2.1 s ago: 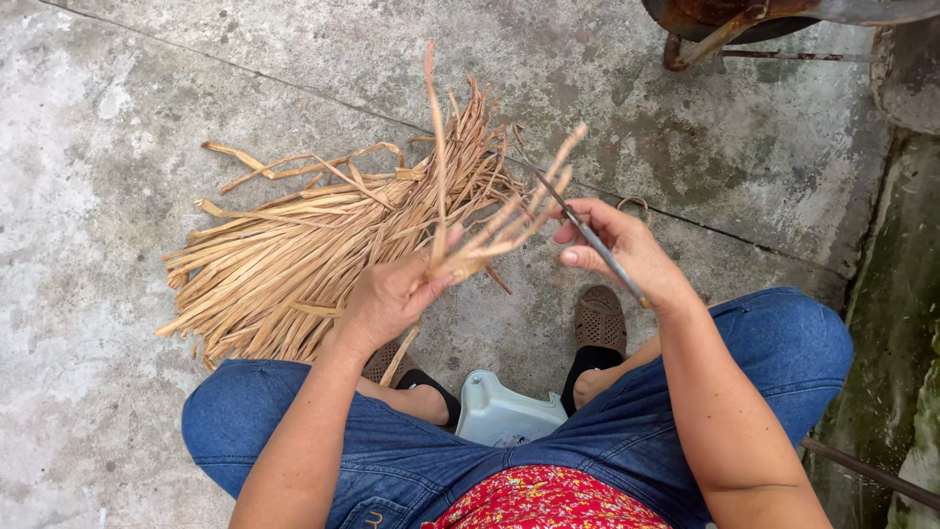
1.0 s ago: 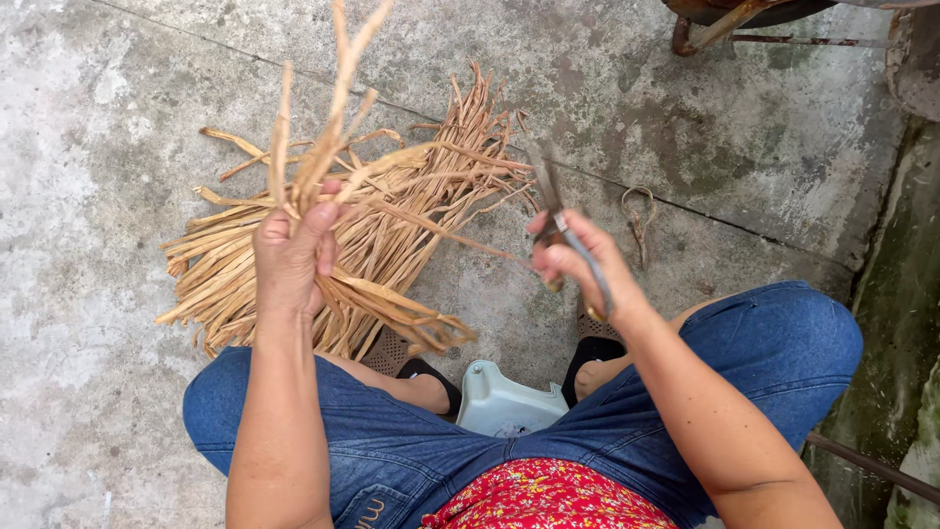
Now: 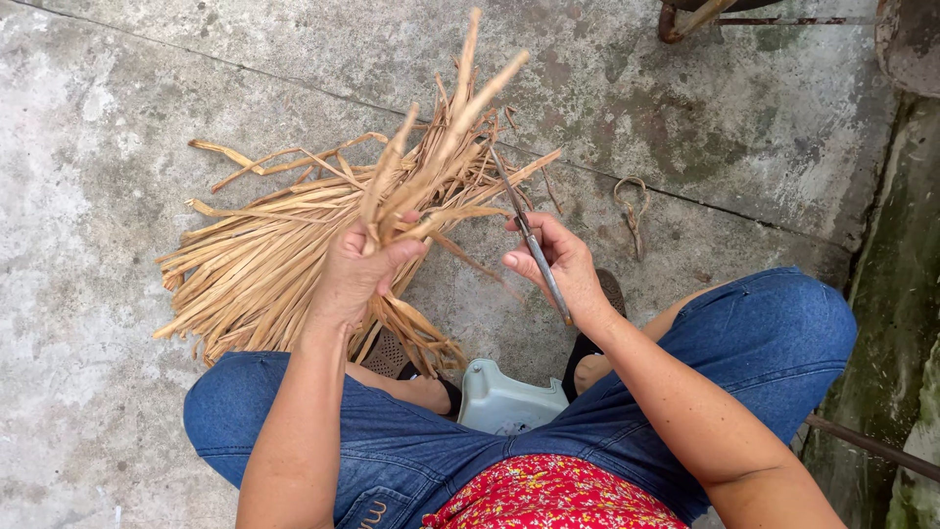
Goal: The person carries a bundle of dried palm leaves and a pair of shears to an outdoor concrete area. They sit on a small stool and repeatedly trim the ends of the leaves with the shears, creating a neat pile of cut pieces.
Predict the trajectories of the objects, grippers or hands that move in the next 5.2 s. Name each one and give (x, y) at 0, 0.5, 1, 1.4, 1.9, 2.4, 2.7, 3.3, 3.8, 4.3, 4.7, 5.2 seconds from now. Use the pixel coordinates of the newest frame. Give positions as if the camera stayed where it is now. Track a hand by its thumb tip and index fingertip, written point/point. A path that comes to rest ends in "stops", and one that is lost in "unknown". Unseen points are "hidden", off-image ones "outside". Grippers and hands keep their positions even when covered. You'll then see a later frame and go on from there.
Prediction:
metal shears: (527, 235) (497, 260) (552, 208) (565, 223) (488, 277) (533, 228) (471, 230) (602, 127) (541, 197) (503, 214) (507, 214) (526, 216)
small bunch of dried palm leaves: (389, 228) (286, 229) (300, 232) (288, 225) (265, 229) (285, 218) (401, 178) (543, 170) (365, 165) (348, 165) (352, 165) (291, 179)
left hand: (411, 241)/(408, 218) (298, 224)/(305, 201) (320, 237)/(328, 217) (300, 210)/(307, 192) (270, 218)/(280, 193) (307, 195)/(305, 172) (421, 164)/(419, 138) (546, 245)/(542, 211) (372, 131)/(365, 128) (352, 132)/(341, 124) (357, 134)/(352, 121) (287, 146)/(276, 135)
right hand: (505, 261)/(509, 230) (496, 268)/(482, 262) (539, 216)/(530, 214) (553, 233)/(541, 231) (484, 279)/(473, 282) (505, 247)/(511, 232) (447, 285)/(466, 217) (558, 134)/(580, 115) (511, 227)/(524, 200) (483, 252)/(498, 220) (484, 243)/(495, 226) (507, 245)/(517, 227)

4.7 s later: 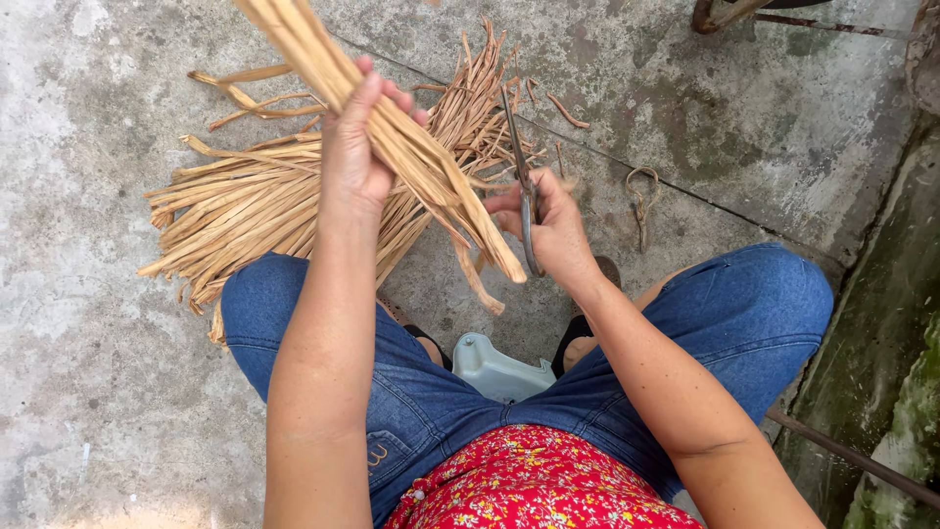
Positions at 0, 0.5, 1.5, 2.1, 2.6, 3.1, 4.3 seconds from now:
metal shears: (526, 187) (545, 191) (711, 180) (531, 198) (492, 198) (487, 211) (486, 215)
small bunch of dried palm leaves: (370, 112) (303, 119) (217, 173) (317, 166) (422, 168) (407, 163) (425, 182)
left hand: (380, 77)/(376, 64) (303, 81)/(290, 69) (201, 140)/(188, 128) (325, 127)/(315, 114) (446, 156)/(443, 154) (427, 139)/(425, 136) (452, 185)/(447, 162)
right hand: (498, 215)/(512, 197) (522, 219)/(534, 201) (694, 157)/(706, 159) (508, 235)/(521, 206) (472, 239)/(485, 201) (470, 262)/(479, 220) (481, 254)/(480, 217)

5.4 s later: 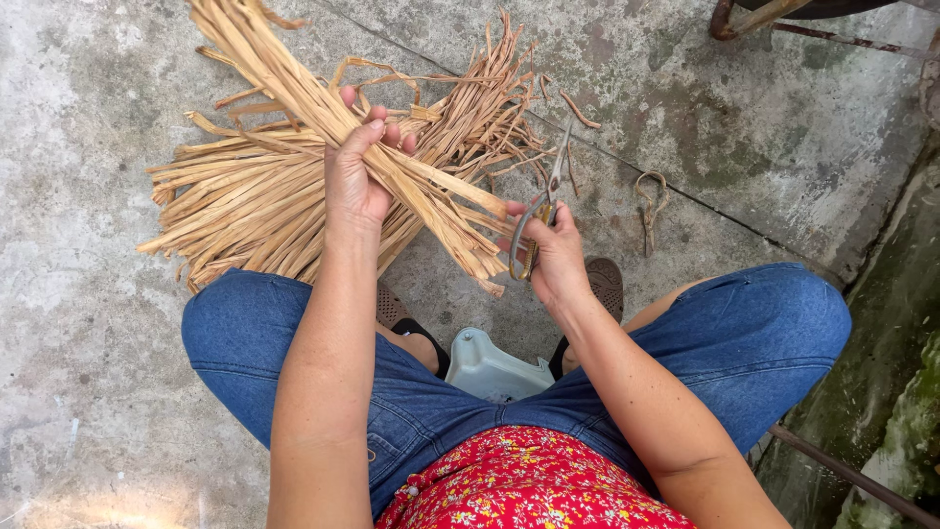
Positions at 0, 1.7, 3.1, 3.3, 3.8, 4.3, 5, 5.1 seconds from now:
metal shears: (545, 203) (529, 204) (567, 183) (585, 187) (590, 185) (579, 170) stops
small bunch of dried palm leaves: (360, 144) outside (152, 369) stops
small bunch of dried palm leaves: hidden hidden hidden hidden (374, 205) (337, 136) (373, 139) (364, 129)
left hand: (382, 126)/(349, 91) outside (374, 214)/(364, 206) (409, 258)/(366, 221) (386, 214)/(376, 214) (369, 115)/(357, 102) (397, 117)/(405, 125) (374, 89)/(388, 100)
right hand: (521, 217)/(533, 204) (504, 226)/(513, 206) (564, 218)/(570, 176) (581, 215)/(588, 174) (582, 221)/(589, 181) (575, 200)/(578, 164) (573, 191)/(578, 160) (572, 185)/(575, 155)

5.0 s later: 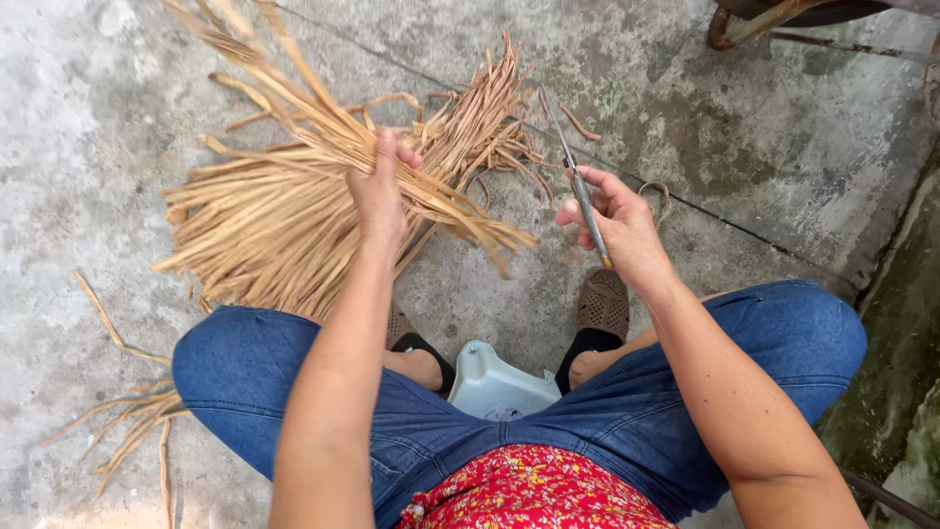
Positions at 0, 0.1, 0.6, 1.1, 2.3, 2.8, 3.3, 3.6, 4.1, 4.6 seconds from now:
metal shears: (577, 182) (577, 178) (602, 171) (600, 173) (578, 179) (519, 222) (493, 278) (499, 266) (558, 198) (576, 186)
small bunch of dried palm leaves: (367, 154) (357, 144) (308, 134) (290, 130) (327, 135) (388, 143) (372, 115) (349, 112) (427, 143) (441, 151)
left hand: (390, 131)/(400, 139) (364, 105)/(380, 115) (266, 77)/(280, 86) (238, 78)/(253, 91) (315, 86)/(307, 87) (399, 112)/(407, 126) (369, 70)/(388, 79) (357, 68)/(374, 71) (446, 140)/(460, 126) (457, 147)/(475, 155)
right hand: (569, 201)/(573, 169) (567, 195)/(571, 164) (600, 172)/(589, 163) (598, 171)/(583, 169) (579, 180)/(558, 175) (485, 240)/(515, 181) (475, 297)/(483, 277) (482, 291)/(493, 263) (529, 231)/(551, 181) (546, 216)/(575, 171)

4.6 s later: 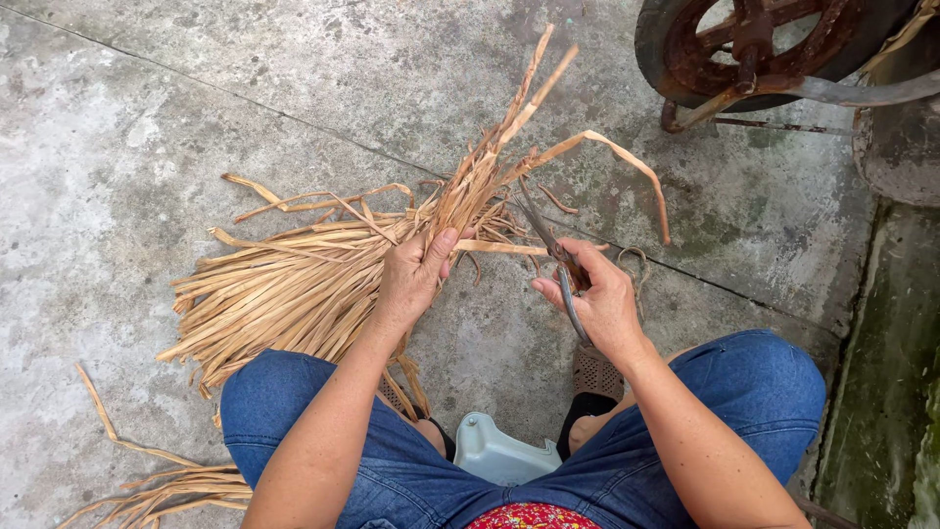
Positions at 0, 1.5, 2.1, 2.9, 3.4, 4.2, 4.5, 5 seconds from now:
metal shears: (560, 259) (579, 262) (624, 242) (584, 255) (544, 294) (520, 293) (536, 295) (525, 305)
small bunch of dried palm leaves: (438, 235) (378, 244) (395, 257) (408, 277) (407, 280) (425, 288) (431, 278) (336, 244)
left hand: (452, 232)/(468, 236) (402, 231)/(405, 229) (423, 249)/(414, 244) (451, 288)/(452, 251) (451, 278)/(443, 243) (478, 286)/(471, 265) (467, 271)/(471, 252) (356, 216)/(364, 225)
right hand: (535, 287)/(557, 246) (569, 272)/(558, 259) (599, 250)/(597, 242) (557, 280)/(569, 254) (527, 330)/(537, 292) (504, 326)/(519, 288) (510, 314)/(516, 289) (507, 322)/(507, 298)

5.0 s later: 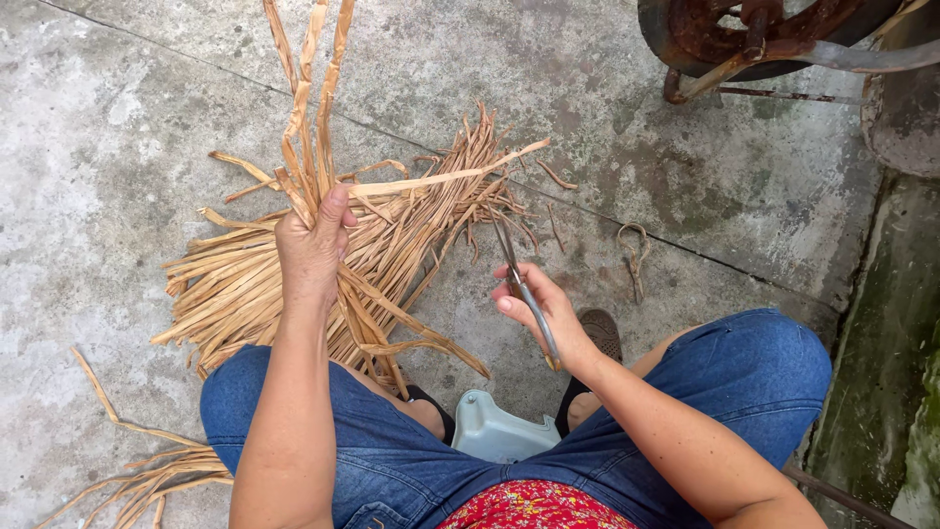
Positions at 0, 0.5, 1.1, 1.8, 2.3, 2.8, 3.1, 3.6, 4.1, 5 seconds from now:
metal shears: (519, 282) (551, 242) (530, 248) (610, 182) (650, 178) (646, 221) (642, 219) (636, 191) (625, 199) (632, 208)
small bunch of dried palm leaves: (320, 220) (350, 228) (382, 226) (567, 222) (228, 251) (102, 520) (216, 474) hidden hidden hidden
left hand: (340, 191)/(350, 200) (391, 219)/(387, 207) (415, 205)/(419, 216) (568, 307)/(554, 252) (192, 222)/(237, 232) (103, 488)/(88, 502) (296, 445)/(250, 476) (154, 282)/(128, 267) (390, 312)/(368, 291) (385, 287)/(370, 264)
right hand: (500, 300)/(500, 276) (532, 252)/(531, 240) (504, 279)/(516, 229) (558, 205)/(574, 170) (641, 159)/(641, 150) (649, 177)/(631, 179) (642, 174)/(628, 188) (613, 202)/(620, 188) (601, 211)/(608, 193) (609, 215)/(615, 198)

